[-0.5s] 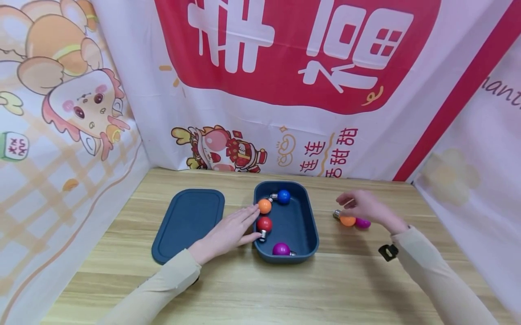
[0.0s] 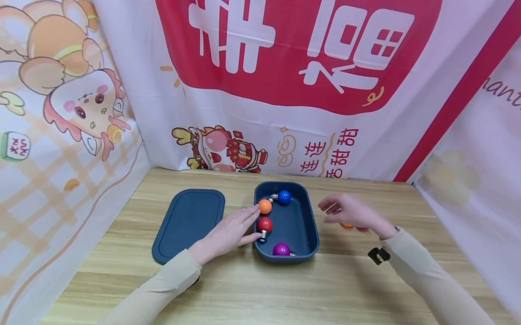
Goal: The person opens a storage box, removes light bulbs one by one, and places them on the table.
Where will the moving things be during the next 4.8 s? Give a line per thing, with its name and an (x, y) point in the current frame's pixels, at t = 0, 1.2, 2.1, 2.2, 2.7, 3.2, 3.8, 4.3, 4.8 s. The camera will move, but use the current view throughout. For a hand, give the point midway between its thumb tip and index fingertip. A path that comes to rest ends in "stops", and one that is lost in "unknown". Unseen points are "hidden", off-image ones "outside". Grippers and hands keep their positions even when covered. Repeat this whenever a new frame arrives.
purple light bulb: (282, 250) (282, 250) (279, 250) (279, 249) (278, 248) (282, 241) (290, 227) (304, 215) (323, 206)
right hand: (316, 214) (282, 240) (276, 248) (276, 248) (275, 247) (278, 239) (287, 227) (301, 215) (319, 206)

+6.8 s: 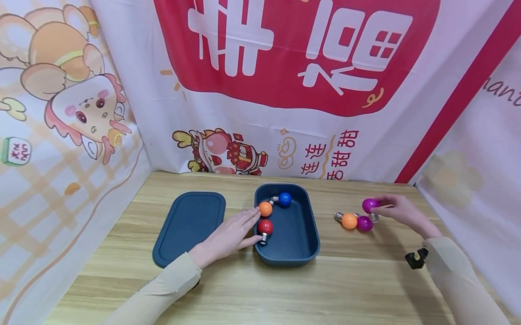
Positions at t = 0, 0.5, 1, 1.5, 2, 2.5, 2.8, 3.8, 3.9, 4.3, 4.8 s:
purple light bulb: (370, 207) (375, 209) (376, 214) (377, 217) stops
right hand: (366, 205) (371, 208) (373, 213) (373, 216) (372, 216) (372, 217) (373, 217) (372, 205) (369, 204) (351, 200) (328, 199)

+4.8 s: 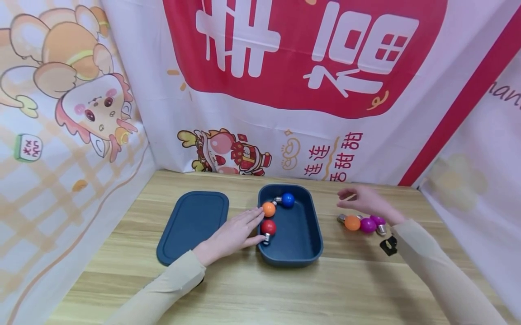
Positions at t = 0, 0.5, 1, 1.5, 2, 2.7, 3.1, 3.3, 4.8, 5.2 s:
blue light bulb: (287, 200) (287, 200) (287, 200) (287, 199) (285, 200) (281, 203) (281, 204) (281, 204) (303, 198) (316, 197)
right hand: (332, 200) (307, 196) (293, 196) (287, 196) (284, 198) (280, 202) (279, 204) (280, 204) (300, 200) (311, 197)

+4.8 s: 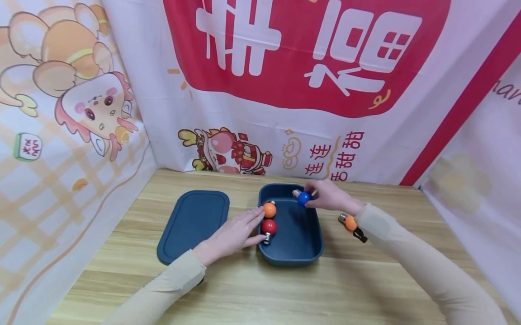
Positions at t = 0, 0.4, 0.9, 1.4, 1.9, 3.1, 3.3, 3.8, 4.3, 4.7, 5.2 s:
blue light bulb: (304, 198) (317, 196) (333, 198) (354, 202) (378, 207) (399, 221) (399, 223) (396, 227) stops
right hand: (301, 199) (312, 197) (329, 200) (350, 203) (374, 208) (395, 223) (395, 226) (394, 228) (394, 228) (396, 227) (398, 220)

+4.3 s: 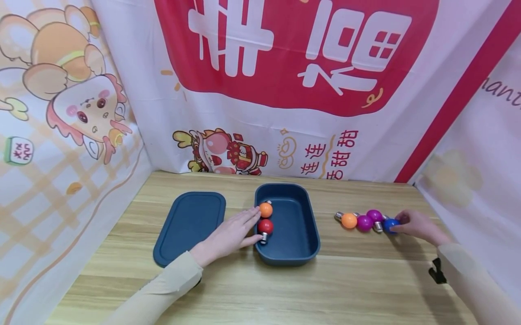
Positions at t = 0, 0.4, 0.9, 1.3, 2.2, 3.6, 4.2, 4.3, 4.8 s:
right hand: (389, 225) (390, 224) (392, 217) (381, 212) (347, 204) (290, 204) (272, 205) (270, 205) (262, 207)

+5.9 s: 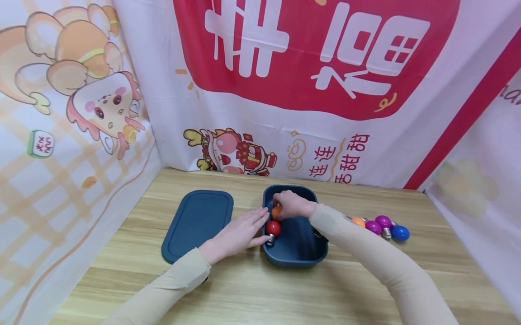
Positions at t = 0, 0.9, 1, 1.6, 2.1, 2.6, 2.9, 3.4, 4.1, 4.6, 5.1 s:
orange light bulb: (278, 212) (300, 209) (303, 208) (330, 205) (352, 213) (383, 214) (396, 218) (415, 224) (418, 238) stops
right hand: (270, 211) (293, 207) (296, 206) (323, 205) (344, 211) (373, 213) (387, 217) (407, 223) (411, 235) stops

